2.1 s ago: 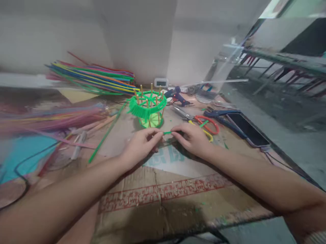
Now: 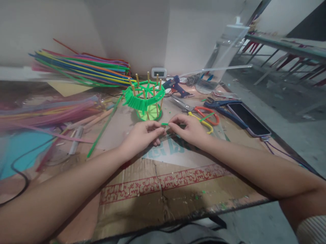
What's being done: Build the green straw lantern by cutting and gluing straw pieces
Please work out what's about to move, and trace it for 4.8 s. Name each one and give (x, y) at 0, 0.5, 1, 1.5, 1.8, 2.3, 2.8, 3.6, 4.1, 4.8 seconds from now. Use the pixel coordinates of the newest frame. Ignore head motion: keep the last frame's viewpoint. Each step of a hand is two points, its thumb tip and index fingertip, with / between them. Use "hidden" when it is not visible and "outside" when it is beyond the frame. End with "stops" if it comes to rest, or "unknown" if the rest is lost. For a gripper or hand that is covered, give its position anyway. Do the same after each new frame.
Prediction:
left hand: (166, 129)/(164, 132) (165, 130)/(164, 132) (164, 125)/(163, 134) (163, 126)/(162, 134) (164, 125)/(163, 134) (163, 125)/(162, 134) (165, 130)/(163, 123) (165, 129)/(162, 128) (164, 129)/(160, 128) (164, 126)/(160, 130)

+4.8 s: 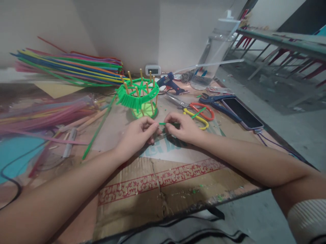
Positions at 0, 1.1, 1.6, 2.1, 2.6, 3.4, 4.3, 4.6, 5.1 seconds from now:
scissors with red and yellow handles: (191, 109) (191, 109) (191, 109) (191, 109) (191, 109) (194, 115) (184, 133) (182, 138) (185, 142)
long green straw: (181, 119) (183, 118) (187, 124) (187, 123) (193, 111) (204, 107) (174, 100) (185, 110) (188, 112)
short green straw piece: (161, 124) (164, 116) (160, 128) (166, 127) (162, 120) (152, 114) (140, 110) (151, 116) (152, 117)
left hand: (160, 124)/(156, 128) (159, 125)/(159, 122) (162, 132)/(162, 125) (166, 134)/(171, 124) (164, 122)/(165, 118) (148, 114)/(150, 120) (144, 111)/(141, 114) (157, 121)/(154, 122) (156, 122)/(154, 125)
right hand: (167, 126)/(166, 127) (170, 120)/(171, 122) (165, 128)/(164, 128) (167, 121)/(168, 124) (165, 117)/(163, 117) (195, 118)/(188, 107) (176, 142)/(174, 124) (175, 146)/(172, 133) (184, 149)/(170, 135)

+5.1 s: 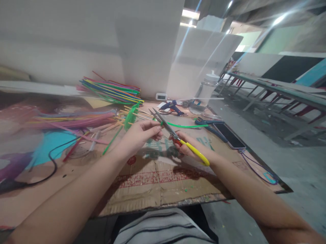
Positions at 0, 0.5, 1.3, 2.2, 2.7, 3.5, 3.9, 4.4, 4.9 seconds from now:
green lantern frame with wooden sticks: (135, 117) (135, 117) (135, 117) (155, 116) (149, 112) stops
scissors with red and yellow handles: (180, 140) (180, 140) (185, 134) (190, 132) stops
long green straw: (184, 127) (182, 126) (169, 137) (169, 137) (169, 137) (172, 135) (181, 125) (184, 128) (186, 123)
short green straw piece: (161, 125) (162, 126) (146, 112) (139, 106) hidden hidden hidden hidden hidden
short green straw piece: hidden hidden (146, 112) (139, 106) hidden hidden hidden hidden hidden
left hand: (164, 128)/(162, 131) (164, 130)/(161, 133) (148, 115)/(147, 117) (141, 109)/(138, 115) (151, 125)/(149, 129) (159, 145)/(155, 144) (153, 131)/(151, 132) (154, 141)/(155, 151) (175, 135)/(175, 127)
right hand: (179, 148)/(170, 141) (179, 149)/(171, 141) (185, 136)/(182, 127) (163, 118)/(164, 121) (155, 115)/(155, 117) (172, 128)/(168, 130) (172, 123)/(171, 130) (181, 126)/(181, 134) (184, 123)/(185, 129)

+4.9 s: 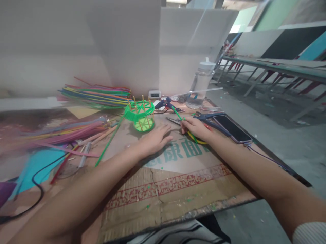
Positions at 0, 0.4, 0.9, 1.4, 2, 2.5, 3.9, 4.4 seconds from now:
long green straw: (182, 122) (185, 121) (185, 122) (185, 123) (171, 129) (167, 133) stops
left hand: (172, 137)/(172, 127) (169, 146)/(173, 165) (174, 171)/(177, 156) (182, 144)/(180, 138) (155, 140)/(151, 130) (156, 139)/(154, 137) (153, 148)/(149, 142) (154, 159)/(150, 144)
right hand: (180, 122)/(182, 128) (181, 121)/(183, 127) (181, 121)/(183, 128) (181, 122)/(182, 129) (173, 131)/(171, 133) (166, 134)/(164, 135) (159, 143)/(157, 143) (160, 141)/(159, 141)

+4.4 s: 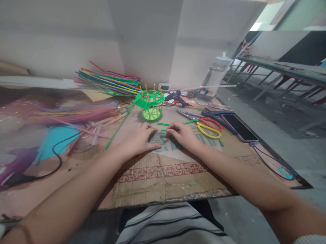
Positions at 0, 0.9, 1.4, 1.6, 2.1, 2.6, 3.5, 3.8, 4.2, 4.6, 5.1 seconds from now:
left hand: (161, 146)/(158, 133) (164, 135)/(165, 135) (165, 135)/(163, 133) (165, 134)/(163, 128) (165, 135)/(165, 133) (166, 136)/(166, 132) (167, 136)/(165, 136) (167, 135)/(164, 136) (167, 135)/(165, 136) (167, 132)/(163, 137) (167, 132)/(162, 136)

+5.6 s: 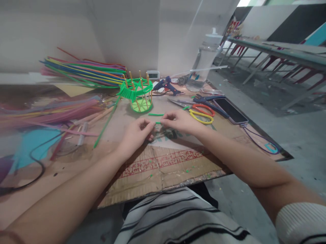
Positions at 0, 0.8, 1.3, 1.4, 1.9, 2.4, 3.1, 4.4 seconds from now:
long green straw: (169, 114) (169, 114) (171, 112) (170, 112) (168, 108) (164, 90) (152, 89) (155, 80)
short green straw piece: (157, 123) hidden hidden hidden hidden (159, 119) (156, 121) (153, 117)
left hand: (158, 122)/(154, 127) (146, 123)/(145, 124) (151, 117)/(154, 119) (152, 116)/(152, 119) (155, 115)/(155, 118) (163, 114)/(159, 117) (156, 115)/(155, 118) (157, 115)/(154, 118)
right hand: (161, 122)/(162, 125) (162, 114)/(160, 113) (164, 115)/(163, 117) (166, 115)/(164, 115) (167, 109)/(168, 110) (156, 117)/(159, 122) (154, 123)/(158, 126) (175, 109)/(175, 109)

